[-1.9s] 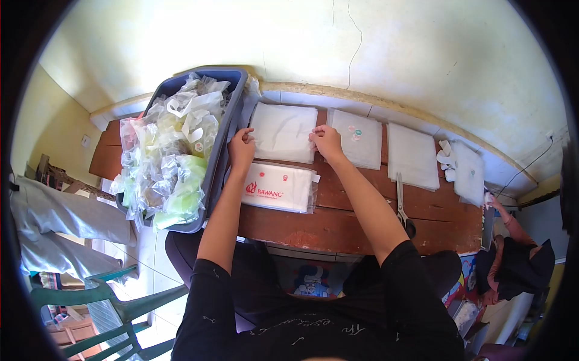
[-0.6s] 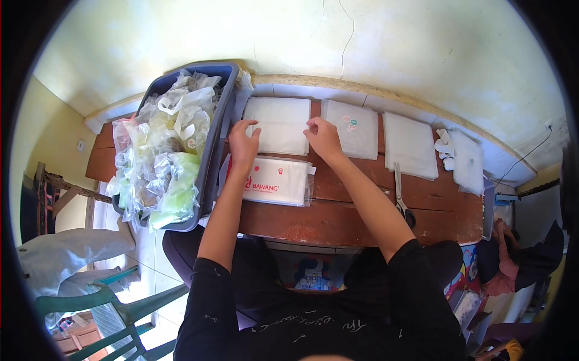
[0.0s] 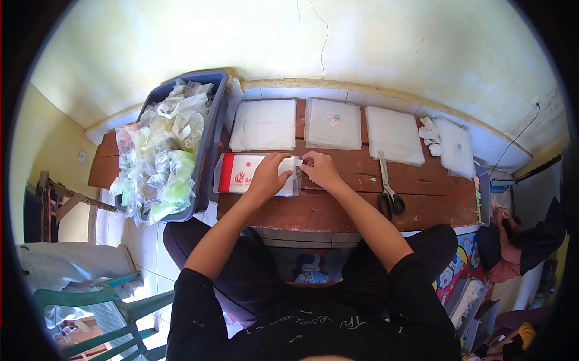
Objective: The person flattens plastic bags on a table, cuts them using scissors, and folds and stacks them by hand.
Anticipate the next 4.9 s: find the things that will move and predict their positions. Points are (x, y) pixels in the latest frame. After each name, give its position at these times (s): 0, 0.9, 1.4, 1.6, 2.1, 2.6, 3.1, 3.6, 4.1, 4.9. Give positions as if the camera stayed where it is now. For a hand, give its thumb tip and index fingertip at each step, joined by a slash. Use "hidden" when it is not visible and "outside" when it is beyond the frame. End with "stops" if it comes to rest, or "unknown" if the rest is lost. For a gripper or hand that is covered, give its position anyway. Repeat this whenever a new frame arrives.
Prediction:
small piece of whitish tape: (299, 162) (299, 164) (301, 153) (300, 150) (302, 136) (299, 137) hidden hidden hidden hidden
left hand: (291, 172)/(290, 157) (297, 172)/(296, 156) (291, 159)/(291, 153) (288, 159)/(290, 153) (291, 155)/(291, 139) (293, 157)/(290, 137) (291, 155)/(288, 137) (287, 168)/(289, 155) (282, 163)/(286, 155) (284, 169)/(288, 157)
right hand: (301, 166)/(303, 161) (301, 164)/(304, 165) (306, 159)/(306, 155) (306, 156)/(306, 152) (309, 135)/(308, 131) (306, 137)/(306, 137) (307, 139)/(306, 136) (297, 173)/(299, 171) (290, 176)/(292, 178) (290, 178)/(295, 173)

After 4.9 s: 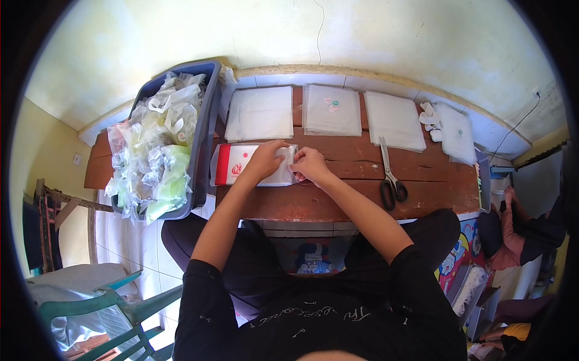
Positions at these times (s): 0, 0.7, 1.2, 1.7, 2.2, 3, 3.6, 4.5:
left hand: (283, 158)/(286, 146) (283, 156)/(287, 143) (281, 149)/(284, 139) (283, 163)/(290, 143) (279, 187)/(296, 148) stops
right hand: (290, 168)/(295, 161) (286, 164)/(289, 158) (287, 161)/(287, 159) (286, 163)/(283, 164) (291, 156)/(291, 164) (293, 163)/(294, 165) (290, 165)/(290, 168) (283, 167)/(288, 166)

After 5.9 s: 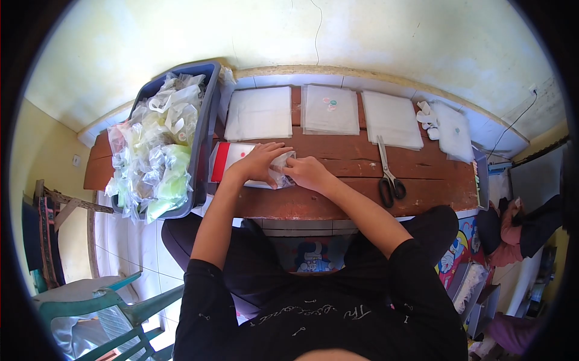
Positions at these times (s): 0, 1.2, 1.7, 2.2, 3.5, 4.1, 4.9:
right hand: (289, 172)/(287, 171) (280, 170)/(282, 169) (282, 169)/(283, 169) (287, 173)/(286, 170) (294, 163)/(298, 161) (297, 158)/(296, 159) (302, 159)/(290, 163)

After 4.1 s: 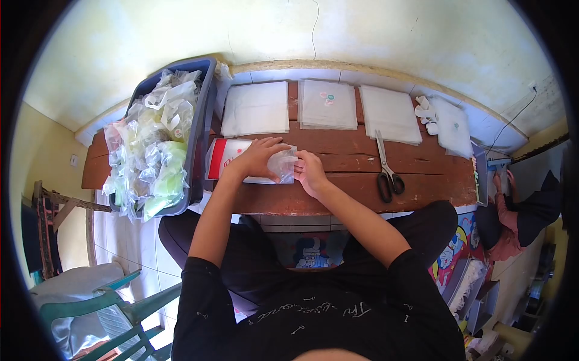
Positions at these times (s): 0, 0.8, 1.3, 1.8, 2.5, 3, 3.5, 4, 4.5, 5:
clear plastic bag: (284, 165) (285, 165) (292, 165) (291, 166) (293, 167) (292, 166) (308, 163) (317, 161) (343, 153) (328, 147)
left hand: (274, 182)/(289, 147) (274, 182)/(289, 145) (278, 182)/(289, 145) (287, 183)/(298, 148) (285, 184)/(297, 148) (286, 183)/(296, 147) (286, 182)/(297, 148) (285, 182)/(296, 149) (302, 153)/(314, 140) (291, 125)/(298, 124)
right hand: (295, 154)/(293, 154) (299, 154)/(288, 159) (311, 150)/(306, 154) (300, 158)/(288, 156) (302, 155)/(292, 153) (298, 153)/(289, 153) (335, 145)/(323, 146) (344, 149)/(319, 145) (395, 145)/(359, 126) (380, 146)/(370, 148)

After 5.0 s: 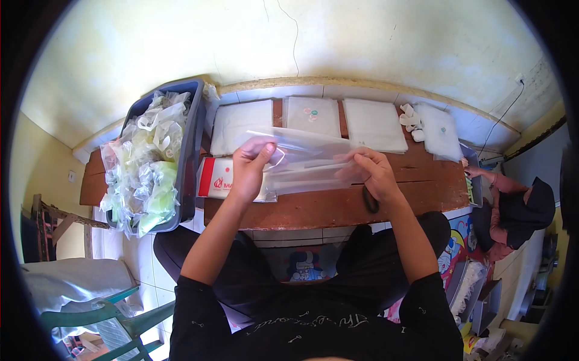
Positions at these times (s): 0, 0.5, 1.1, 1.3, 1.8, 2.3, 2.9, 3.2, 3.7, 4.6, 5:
clear plastic bag: (306, 162) (317, 173) (312, 157) (312, 184) (321, 182) (312, 191) (309, 210) (316, 201) (320, 199) (298, 215) (306, 209)
left hand: (269, 144)/(276, 142) (286, 159)/(296, 158) (274, 154)/(278, 151) (262, 155)/(265, 166) (268, 148)/(290, 153) (289, 179)/(286, 165) (299, 193)/(307, 187) (289, 187)/(293, 176) (288, 184)/(292, 175) (283, 184)/(287, 180) (284, 183)/(284, 178)
right hand: (357, 158)/(347, 160) (361, 153)/(355, 151) (358, 163)/(352, 147) (365, 164)/(357, 167) (362, 156)/(363, 156) (346, 172)/(348, 162) (322, 195)/(321, 179) (333, 180)/(338, 176) (336, 174)/(337, 166) (328, 194)/(328, 187) (331, 179)/(333, 176)

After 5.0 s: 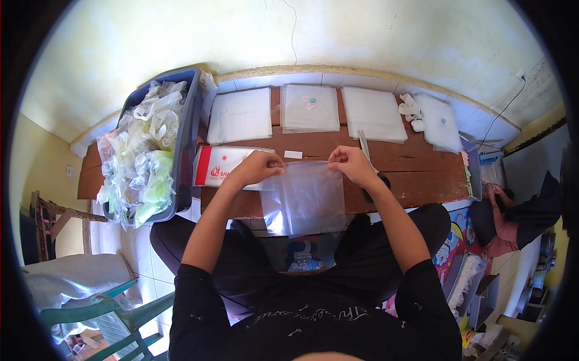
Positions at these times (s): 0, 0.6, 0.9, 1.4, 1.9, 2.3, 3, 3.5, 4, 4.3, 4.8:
clear plastic bag: (304, 197) (306, 193) (305, 191) (303, 189) (301, 192) (301, 193) (300, 190) stops
left hand: (282, 170)/(282, 166) (283, 168)/(283, 161) (279, 161)/(279, 160) (278, 159)/(279, 157) (280, 157)/(282, 156) (278, 158)/(281, 153) (275, 159)/(278, 150) (273, 161)/(277, 149) (269, 163)/(271, 150) stops
right hand: (329, 167)/(331, 164) (332, 160)/(334, 155) (333, 159)/(338, 157) (335, 158)/(338, 152) (329, 164)/(327, 152) (329, 166)/(330, 161) (328, 162)/(332, 161) (327, 163)/(329, 155) (327, 165)/(334, 146) (321, 168)/(332, 148) (317, 182)/(315, 168)

